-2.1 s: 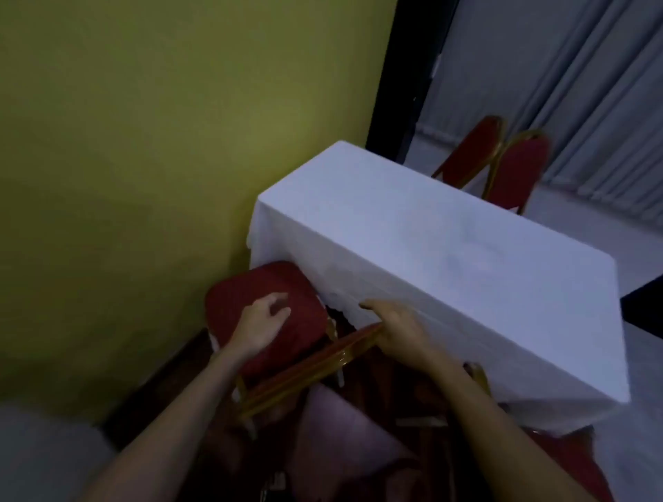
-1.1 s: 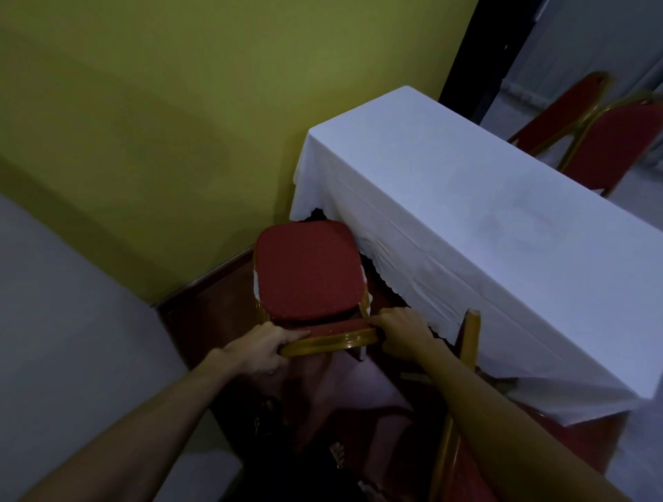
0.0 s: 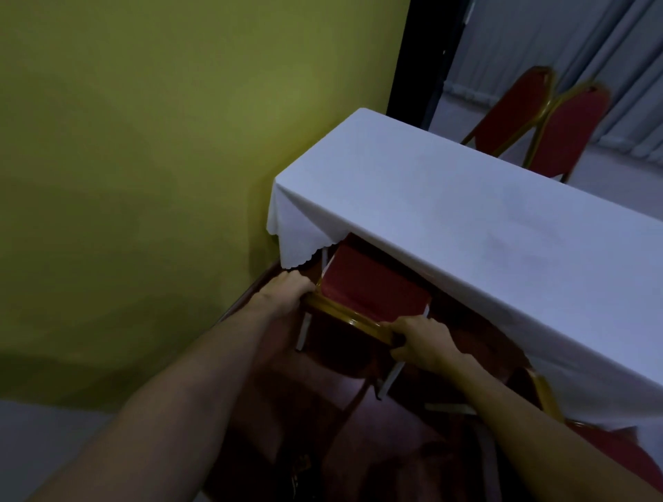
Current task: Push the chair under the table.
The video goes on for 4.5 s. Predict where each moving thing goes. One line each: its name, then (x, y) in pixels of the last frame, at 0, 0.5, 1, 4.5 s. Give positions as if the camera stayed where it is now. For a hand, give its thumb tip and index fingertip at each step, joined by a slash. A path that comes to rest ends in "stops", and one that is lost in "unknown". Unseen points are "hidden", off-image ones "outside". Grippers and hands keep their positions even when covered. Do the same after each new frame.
red chair with gold frame: (363, 298) (339, 284) (335, 284) (321, 281)
red chair with gold frame: (590, 440) (590, 440) (590, 440) (481, 371)
left hand: (291, 294)/(314, 292) (261, 260)/(283, 257) (256, 255)/(271, 259) (532, 476)/(538, 457)
right hand: (391, 349)/(382, 331) (342, 309)/(343, 295) (330, 309)/(328, 287) outside/(570, 464)

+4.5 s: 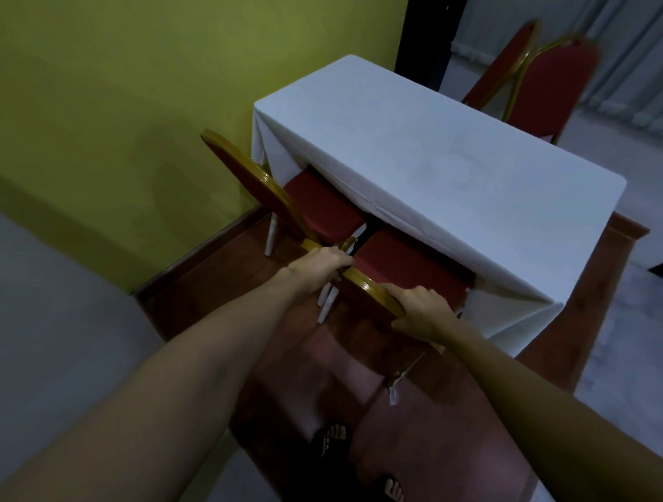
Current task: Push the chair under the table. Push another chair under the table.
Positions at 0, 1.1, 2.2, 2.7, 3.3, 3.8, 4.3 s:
red chair with gold frame: (394, 274) (388, 260) (451, 158) stops
left hand: (337, 270)/(352, 267) (347, 246)/(363, 235) (469, 208)/(457, 191) outside/(639, 196) outside outside outside/(648, 60)
right hand: (392, 319)/(378, 279) (404, 285)/(389, 255) (541, 249)/(556, 231) outside outside outside outside

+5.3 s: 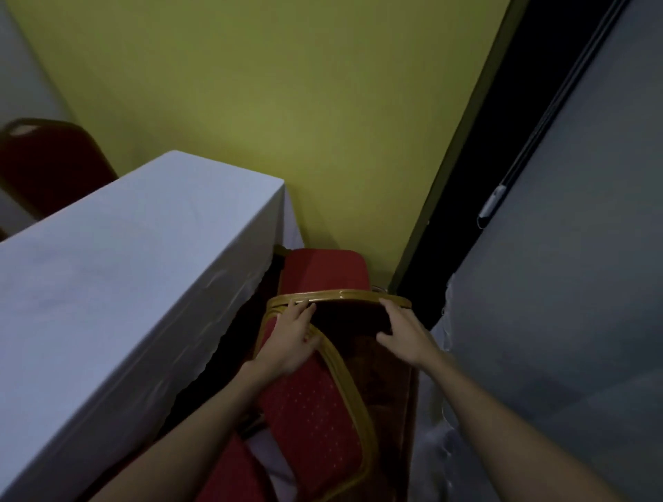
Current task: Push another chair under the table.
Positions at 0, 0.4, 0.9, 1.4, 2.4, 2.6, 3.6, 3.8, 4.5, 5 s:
red chair with gold frame: (329, 288) (329, 294) (331, 295) (319, 299) (286, 283) stops
red chair with gold frame: (295, 435) (295, 435) (295, 435) (295, 435) (295, 435) (295, 435) (295, 435) (294, 415) (298, 429) (318, 424)
left hand: (321, 332)/(312, 301) (317, 301)/(314, 281) (308, 297)/(309, 298) (356, 302)/(348, 303) (326, 259)/(319, 247) (327, 258)/(319, 245) (281, 278)/(266, 275) (288, 362)/(276, 360) (378, 409)/(334, 393) (414, 440)/(370, 411)
right hand: (375, 332)/(381, 295) (369, 308)/(354, 294) (375, 299)/(355, 302) (405, 274)/(374, 279) (348, 220)/(331, 223) (349, 215)/(333, 218) (320, 250)/(297, 250) (304, 309)/(273, 324) (317, 327)/(306, 347) (372, 339)/(360, 347)

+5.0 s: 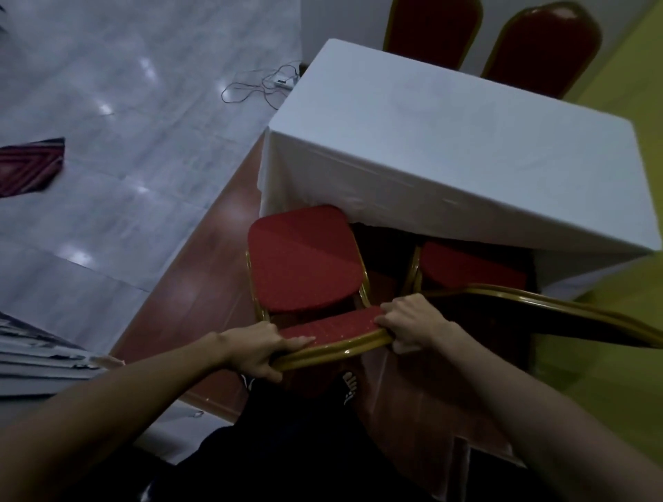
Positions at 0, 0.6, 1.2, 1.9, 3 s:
red chair with gold frame: (314, 290) (344, 273) (353, 231) (347, 226) (347, 224)
left hand: (288, 371)/(318, 328) (268, 282)/(284, 270) (288, 217)/(293, 222) (286, 211)/(295, 215) (283, 210)/(293, 215)
right hand: (395, 339)/(387, 329) (367, 337)/(355, 303) (386, 258)/(378, 237) (386, 252)/(375, 232) (381, 247)/(377, 228)

